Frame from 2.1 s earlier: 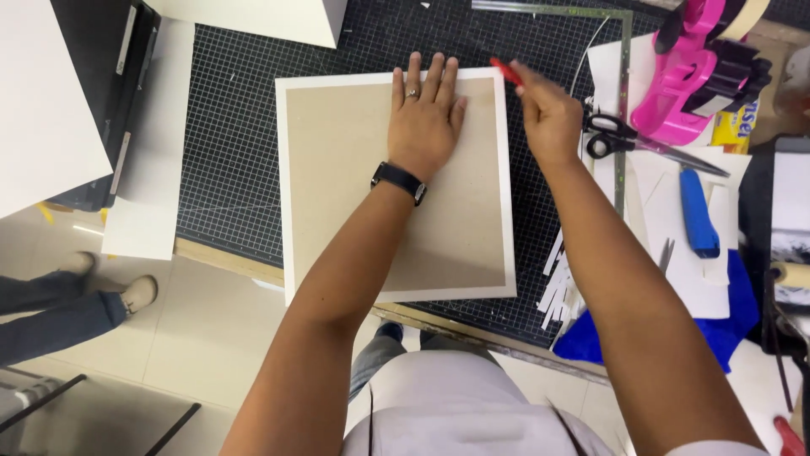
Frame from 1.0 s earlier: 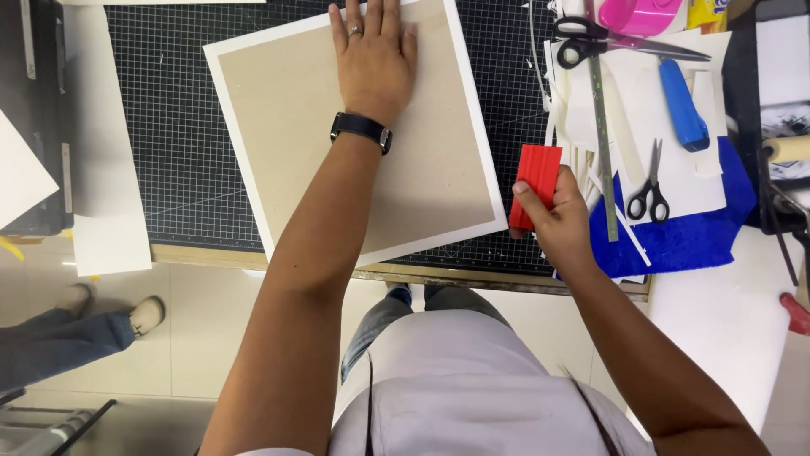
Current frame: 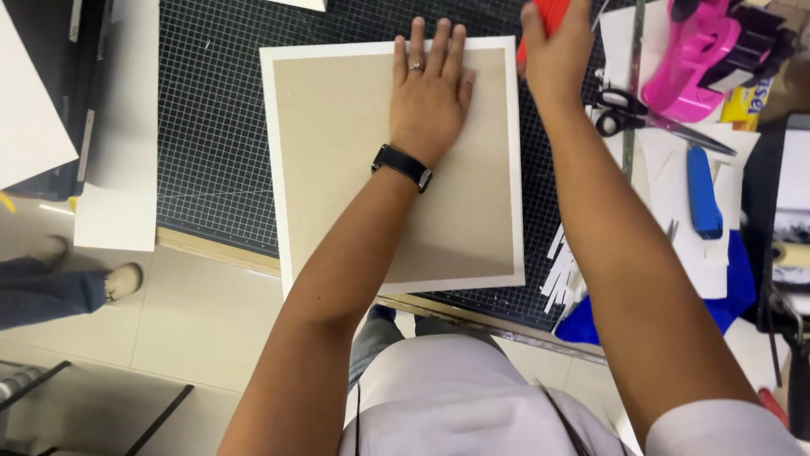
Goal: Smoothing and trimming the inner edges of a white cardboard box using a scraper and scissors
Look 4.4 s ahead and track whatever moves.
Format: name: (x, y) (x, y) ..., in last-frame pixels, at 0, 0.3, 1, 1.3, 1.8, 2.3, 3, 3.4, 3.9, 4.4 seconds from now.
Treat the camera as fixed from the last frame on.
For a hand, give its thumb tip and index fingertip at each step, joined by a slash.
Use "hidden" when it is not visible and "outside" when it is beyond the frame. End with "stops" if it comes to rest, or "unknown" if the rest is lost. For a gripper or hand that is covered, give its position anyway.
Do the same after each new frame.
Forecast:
white cardboard box: (394, 167) (395, 166) (455, 188) (472, 217) (478, 191) (478, 204) (478, 208) (481, 212) (475, 222) (470, 223)
red plastic scraper: (542, 23) (563, 40) (695, 205) (638, 279) (601, 268) (599, 262) (595, 254) stops
small black scissors: (671, 233) (671, 233) (671, 233) (671, 233) (671, 233) (671, 233) (662, 266) (663, 265) (549, 120) (487, 78)
left hand: (473, 71)/(460, 26) (361, 79)/(320, 28) (165, 211)/(206, 111) (282, 191)/(300, 130) (571, 133)/(640, 118) (589, 85)/(616, 85) (440, 43)/(448, 46) (445, 38)/(441, 40) (438, 40)/(445, 40) (432, 42)/(439, 48)
right hand: (532, 4)/outside (552, 26)/(550, 31) (697, 227)/(659, 235) (647, 282)/(624, 289) (600, 278)/(636, 271) (592, 272)/(614, 243) (659, 280)/(679, 289) (659, 285)/(681, 282) (544, 160)/(576, 142) (481, 112)/(514, 102)

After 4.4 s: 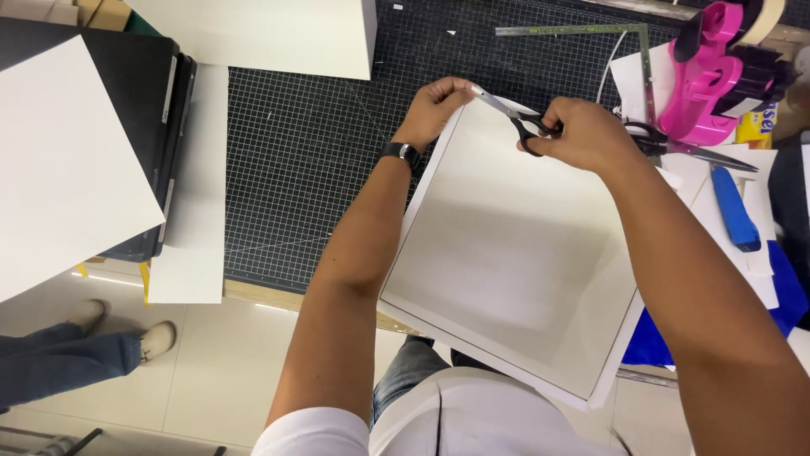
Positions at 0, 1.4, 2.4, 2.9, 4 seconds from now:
white cardboard box: (519, 247) (451, 192) (512, 200) (515, 209) (507, 238)
small black scissors: (516, 118) (649, 279) (626, 296) (629, 300) (694, 271)
left hand: (472, 92)/(478, 96) (590, 201)/(649, 179) (583, 301)/(573, 294) (579, 304)/(574, 301) (616, 345)/(605, 330)
right hand: (521, 146)/(549, 135) (636, 287)/(638, 289) (638, 330)/(666, 302) (632, 328)/(670, 309) (683, 290)/(690, 284)

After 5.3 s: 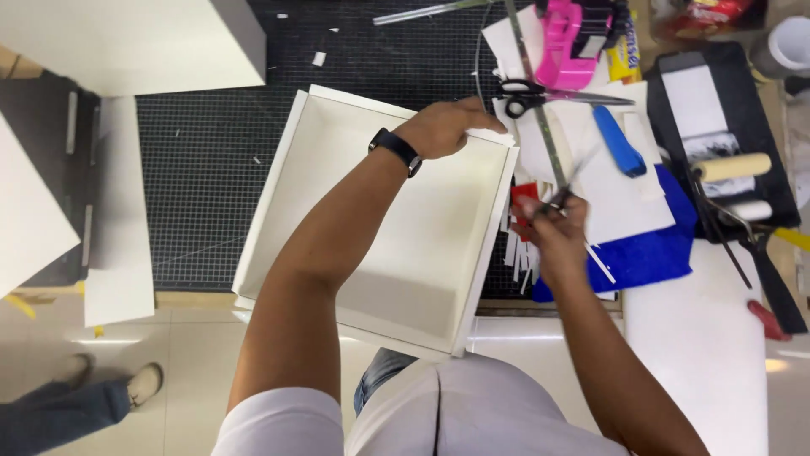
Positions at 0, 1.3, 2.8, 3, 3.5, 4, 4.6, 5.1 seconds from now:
white cardboard box: (377, 222) (348, 220) (343, 220) (344, 220) (346, 223) (354, 217) (371, 226) (372, 221)
small black scissors: (561, 194) (546, 226) (503, 217) (500, 216) (532, 208) (546, 227) stops
thin dark brush: (721, 237) (721, 237) (721, 237) (721, 237) (721, 237) (721, 237) (754, 191) (764, 150)
left hand: (462, 132)/(506, 127) (496, 193)/(493, 193) (482, 220)/(502, 170) (482, 220)/(504, 173) (489, 201)/(504, 178) (508, 203)/(513, 186) (502, 152)/(503, 132) (491, 128)/(480, 109)
right hand: (527, 210)/(557, 199) (547, 255)/(560, 245) (504, 241)/(517, 232) (497, 237)/(507, 228) (523, 231)/(545, 232) (635, 230)/(654, 221) (779, 192)/(776, 190) (770, 133)/(762, 144)

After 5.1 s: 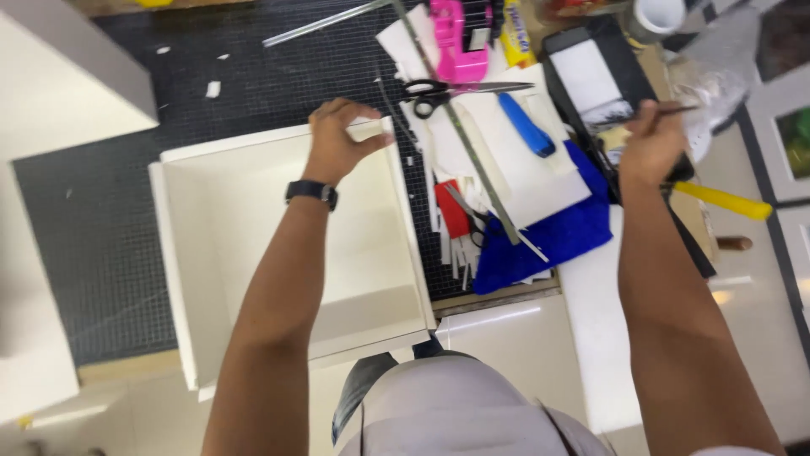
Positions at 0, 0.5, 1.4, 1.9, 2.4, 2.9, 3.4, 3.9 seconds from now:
white cardboard box: (291, 251) (299, 250) (300, 249) (300, 249) (302, 249) (304, 249) (291, 240) (294, 205)
thin dark brush: (652, 115) (490, 153) (446, 152) (424, 184) (426, 185) (470, 188) (648, 198) (618, 188)
left hand: (394, 136)/(379, 119) (393, 143)/(379, 121) (391, 142)/(376, 122) (368, 113)/(366, 80) (369, 116)/(402, 74) (378, 134)/(383, 73) (287, 151)/(309, 91) (415, 194)/(452, 181)
right hand: (651, 100)/(649, 110) (482, 143)/(469, 144) (436, 140)/(426, 138) (392, 201)/(411, 174) (392, 201)/(412, 177) (432, 197)/(456, 176) (645, 187)/(651, 187) (607, 186)/(609, 173)

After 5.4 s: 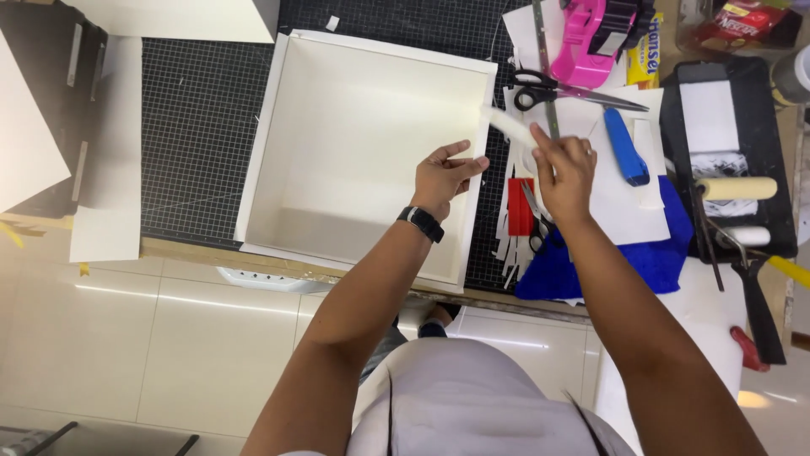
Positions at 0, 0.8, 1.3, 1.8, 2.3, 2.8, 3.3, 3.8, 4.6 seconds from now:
white cardboard box: (370, 158) (371, 156) (370, 156) (368, 154) (346, 129) (328, 102) (343, 117) (344, 124) (352, 114)
small black scissors: (539, 220) (539, 220) (539, 220) (539, 220) (534, 224) (579, 224) (519, 254) (524, 258) (649, 246)
white bone folder: (521, 133) (502, 247) (486, 282) (632, 212) (633, 240) stops
left hand: (488, 161)/(467, 146) (468, 215)/(461, 190) (471, 213)/(465, 187) (488, 239)/(454, 188) (396, 92)/(385, 67) (464, 97)/(471, 87) (484, 134)/(490, 122) (488, 142)/(498, 130) (495, 118)/(506, 95)
right hand: (537, 149)/(535, 127) (515, 262)/(514, 239) (507, 292)/(497, 275) (624, 233)/(648, 210) (534, 240)/(555, 231) (555, 227)/(573, 232) (502, 268)/(492, 270) (509, 266)/(499, 284) (585, 228)/(591, 174)

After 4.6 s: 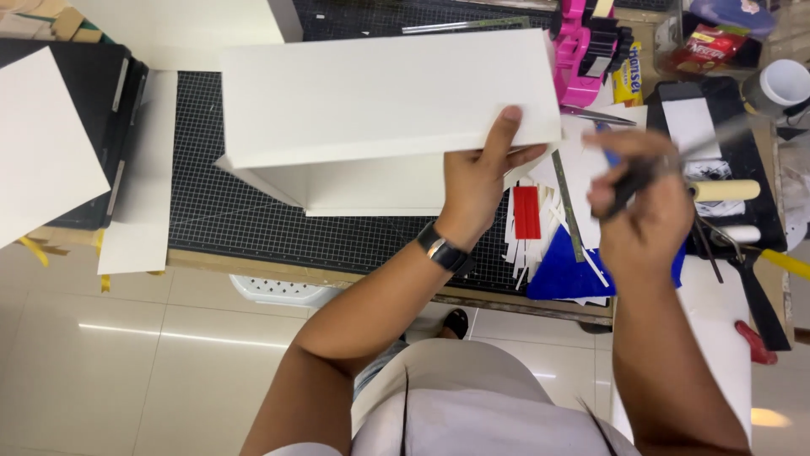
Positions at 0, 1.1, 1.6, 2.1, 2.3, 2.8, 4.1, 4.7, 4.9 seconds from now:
white cardboard box: (390, 117) (392, 120) (401, 111) (423, 119) (421, 119) (425, 118) (427, 125) (421, 108) (421, 112)
small black scissors: (658, 168) (671, 52) (628, 62) (497, 233) (394, 264) (383, 256) (386, 257) (410, 241) (400, 244)
left hand: (515, 113)/(519, 99) (530, 173)/(523, 176) (253, 149)/(218, 110) (347, 207)/(340, 181) (345, 210)/(340, 180) (348, 207)/(342, 180) (345, 213)/(339, 186) (350, 214)/(343, 187) (350, 218)/(345, 190)
right hand: (599, 194)/(599, 154) (643, 85)/(597, 80) (645, 48)/(612, 50) (518, 219)/(510, 210) (412, 296)/(411, 298) (403, 286)/(408, 293) (411, 283)/(420, 296) (437, 278)/(441, 281) (427, 287)/(437, 290)

